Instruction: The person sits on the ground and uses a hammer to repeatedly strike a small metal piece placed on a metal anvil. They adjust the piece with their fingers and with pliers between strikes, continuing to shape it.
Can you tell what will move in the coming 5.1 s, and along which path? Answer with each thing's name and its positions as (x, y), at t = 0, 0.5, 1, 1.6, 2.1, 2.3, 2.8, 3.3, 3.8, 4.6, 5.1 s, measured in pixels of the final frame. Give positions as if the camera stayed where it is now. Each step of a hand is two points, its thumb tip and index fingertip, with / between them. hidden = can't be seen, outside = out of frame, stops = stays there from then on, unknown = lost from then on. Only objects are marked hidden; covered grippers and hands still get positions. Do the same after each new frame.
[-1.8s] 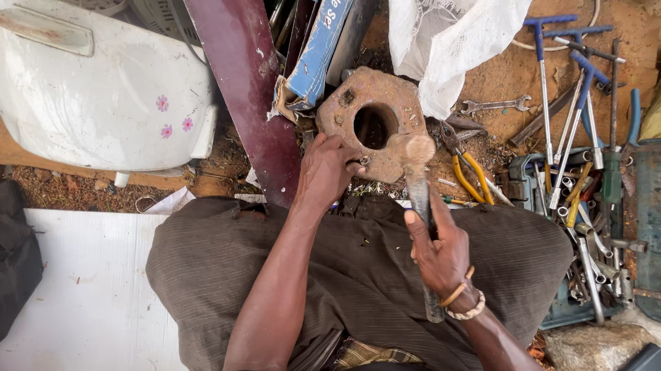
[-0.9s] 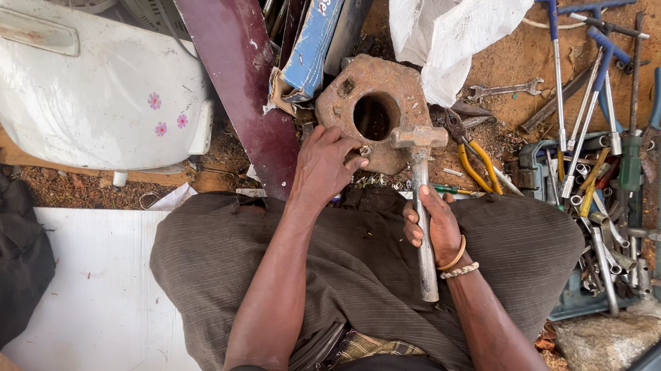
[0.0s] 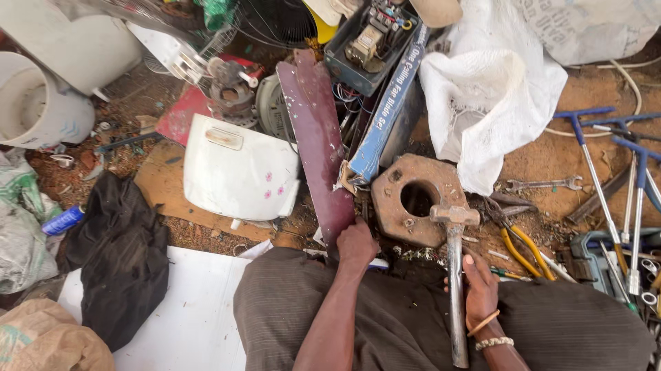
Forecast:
steel-handled hammer: (455, 268) (448, 267) (448, 267) (448, 267) (448, 267) (448, 267) (448, 267) (448, 267) (448, 267) (448, 267) (514, 266)
flat steel chisel: hidden (390, 222) (475, 243) (450, 217) (446, 225) (447, 224) (447, 229) (445, 233) (447, 240) (455, 238) (438, 226)
left hand: (374, 235)/(360, 220) (390, 230)/(385, 207) (403, 235)/(400, 217) (408, 236)/(410, 221) (412, 239)/(410, 224) (412, 240)/(410, 223) (414, 239)/(412, 220) (410, 235)/(420, 218) (441, 248)/(445, 214) (446, 239)/(458, 213) (444, 228)/(446, 201)
right hand: (466, 250)/(458, 241) (461, 257)/(473, 238) (471, 248)/(472, 238) (451, 220)/(483, 195) (449, 228)/(472, 208) (449, 226)/(472, 206) (447, 230)/(466, 217) (442, 239)/(461, 227) (437, 246)/(451, 232) (466, 248)/(493, 224) (499, 280)/(502, 267)

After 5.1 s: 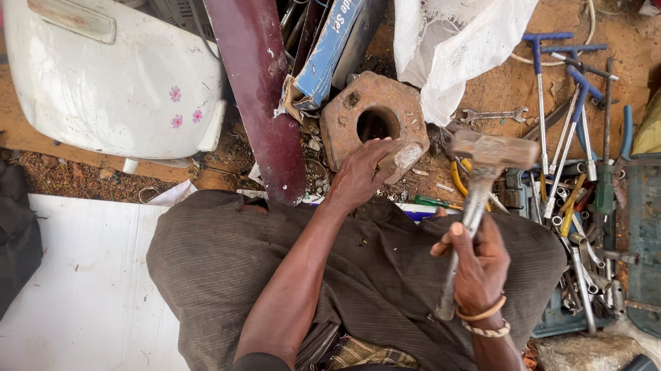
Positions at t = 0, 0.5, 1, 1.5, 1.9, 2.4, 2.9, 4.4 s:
steel-handled hammer: (474, 206) (423, 207) (417, 203) stops
flat steel chisel: (398, 162) (337, 125) (374, 155) (366, 137) (360, 126) (374, 123) (384, 127) (352, 114)
left hand: (404, 165)/(408, 133) (365, 150)/(356, 154) (362, 171)/(348, 160) (360, 161)/(344, 155) (369, 148)/(351, 136) (396, 138)/(388, 118) (404, 138)/(401, 117) (367, 121)/(365, 95)
right hand: (457, 220)/(459, 206) (415, 200)/(402, 199) (401, 201)/(391, 201) (402, 200)/(391, 202) (402, 199)/(391, 201) (402, 196)/(391, 200) (403, 196)/(391, 200) (358, 160)/(360, 140)

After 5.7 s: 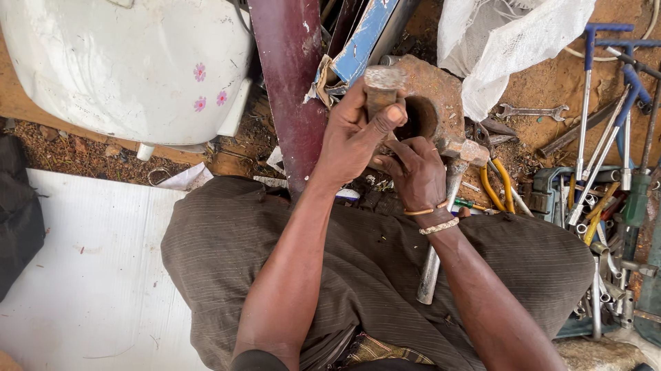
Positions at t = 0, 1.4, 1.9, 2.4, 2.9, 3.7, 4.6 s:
steel-handled hammer: (448, 204) (444, 207) (605, 210) (640, 226) (628, 219) (441, 216) (442, 222)
flat steel chisel: (382, 98) (414, 129) (421, 124) (428, 125) (413, 120) hidden (329, 157)
small metal clip piece: hidden hidden hidden hidden hidden (389, 153) (453, 191)
left hand: (402, 105)/(406, 79) (439, 144)/(446, 118) (435, 146)/(443, 126) (437, 148)/(444, 112) (433, 137)/(437, 112) (357, 125)/(345, 119) (436, 194)/(441, 181)
right hand: (369, 152)/(384, 126) (417, 200)/(444, 170) (566, 243)/(606, 186) (577, 269)/(616, 209) (588, 259)/(622, 195) (432, 210)/(435, 191) (454, 205)/(460, 185)

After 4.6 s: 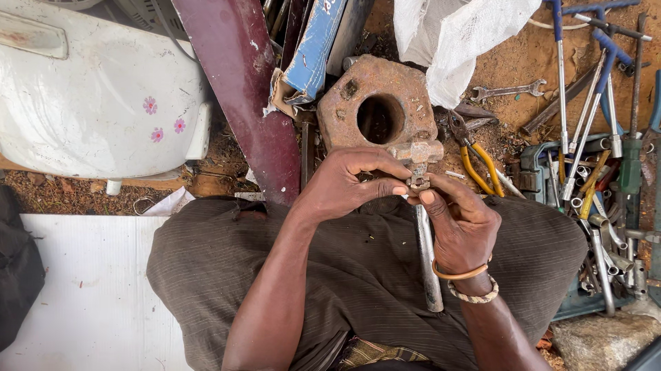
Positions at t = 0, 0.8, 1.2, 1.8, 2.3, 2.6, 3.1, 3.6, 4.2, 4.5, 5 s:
small metal clip piece: (417, 183) (409, 174) (375, 132) (370, 132) (369, 152) (363, 167) (365, 172) (368, 159) (355, 161) (355, 166) (403, 186)
small silver screw: hidden hidden hidden (352, 195) (412, 220) (514, 219) hidden hidden hidden hidden hidden
long silver metal rod: (510, 185) (510, 185) (510, 185) (510, 185) (510, 185) (510, 185) (510, 185) (510, 185) (523, 165) (530, 154) (536, 150)
left hand: (402, 189)/(406, 174) (397, 172)/(396, 163) (363, 140)/(363, 131) (366, 133)/(367, 126) (374, 144)/(372, 134) (376, 149)/(374, 141) (371, 162)/(368, 152) (363, 157)/(361, 146) (346, 168)/(344, 158) (347, 172)/(347, 161) (389, 187)/(390, 178)
right hand: (424, 196)/(428, 176) (417, 186)/(417, 168) (347, 185)/(340, 167) (348, 182)/(349, 179) (422, 216)/(416, 195) (543, 227)/(544, 216) (588, 241)/(578, 234) (491, 197)/(496, 199) (495, 166)/(506, 171) (507, 178)/(509, 179) (466, 198)/(465, 184)

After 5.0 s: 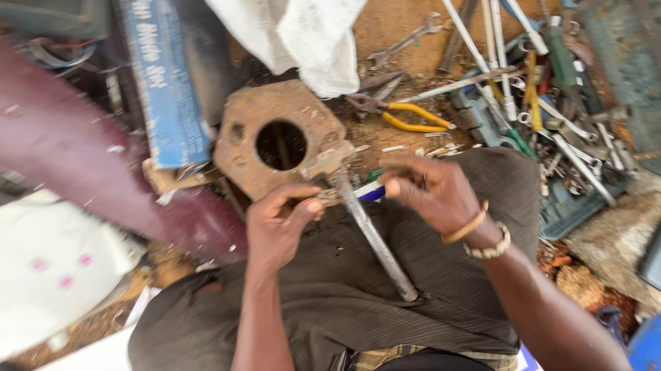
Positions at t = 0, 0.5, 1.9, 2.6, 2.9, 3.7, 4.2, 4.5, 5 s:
small metal clip piece: (327, 196) (357, 227) (369, 243) (362, 240) (361, 221) (355, 219) (355, 214) (349, 211) (291, 191)
left hand: (316, 203)/(314, 192) (343, 240)/(345, 214) (361, 254)/(355, 231) (356, 246)/(353, 224) (355, 236)/(351, 209) (335, 226)/(345, 206) (338, 221)/(344, 207) (334, 219)/(338, 205) (296, 197)/(292, 178)
right hand: (391, 180)/(390, 162) (376, 236)/(371, 217) (380, 243)/(386, 234) (377, 233)/(381, 223) (381, 220)/(374, 204) (376, 209)/(368, 195) (375, 201)/(354, 207) (369, 219)/(354, 205) (328, 215)/(328, 189)

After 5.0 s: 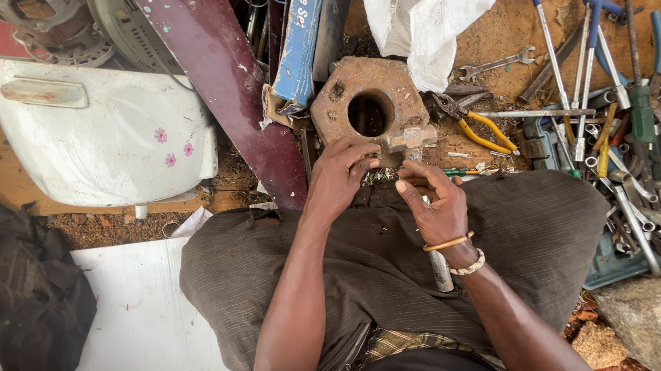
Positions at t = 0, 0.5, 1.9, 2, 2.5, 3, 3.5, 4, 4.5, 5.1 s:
steel-handled hammer: (423, 198) (423, 198) (413, 193) (419, 198) (413, 191) (407, 194) (418, 194) (434, 186) (428, 190) (422, 192)
small metal clip piece: (373, 156) (355, 153) (349, 156) (352, 154) (355, 151) (353, 152) (354, 150) (355, 151) (356, 153) (357, 147)
left hand: (376, 162)/(378, 145) (348, 160)/(350, 143) (345, 157)/(347, 147) (347, 156)/(346, 149) (348, 157)/(345, 150) (348, 155)/(348, 145) stops
right hand: (399, 186)/(405, 164) (410, 183)/(415, 169) (399, 198)/(417, 160) (400, 202)/(422, 162) (398, 193)/(421, 151) (392, 188)/(412, 145) (401, 194)/(416, 151) (413, 194)/(438, 153) (423, 169)/(408, 162) (415, 167)/(393, 170)

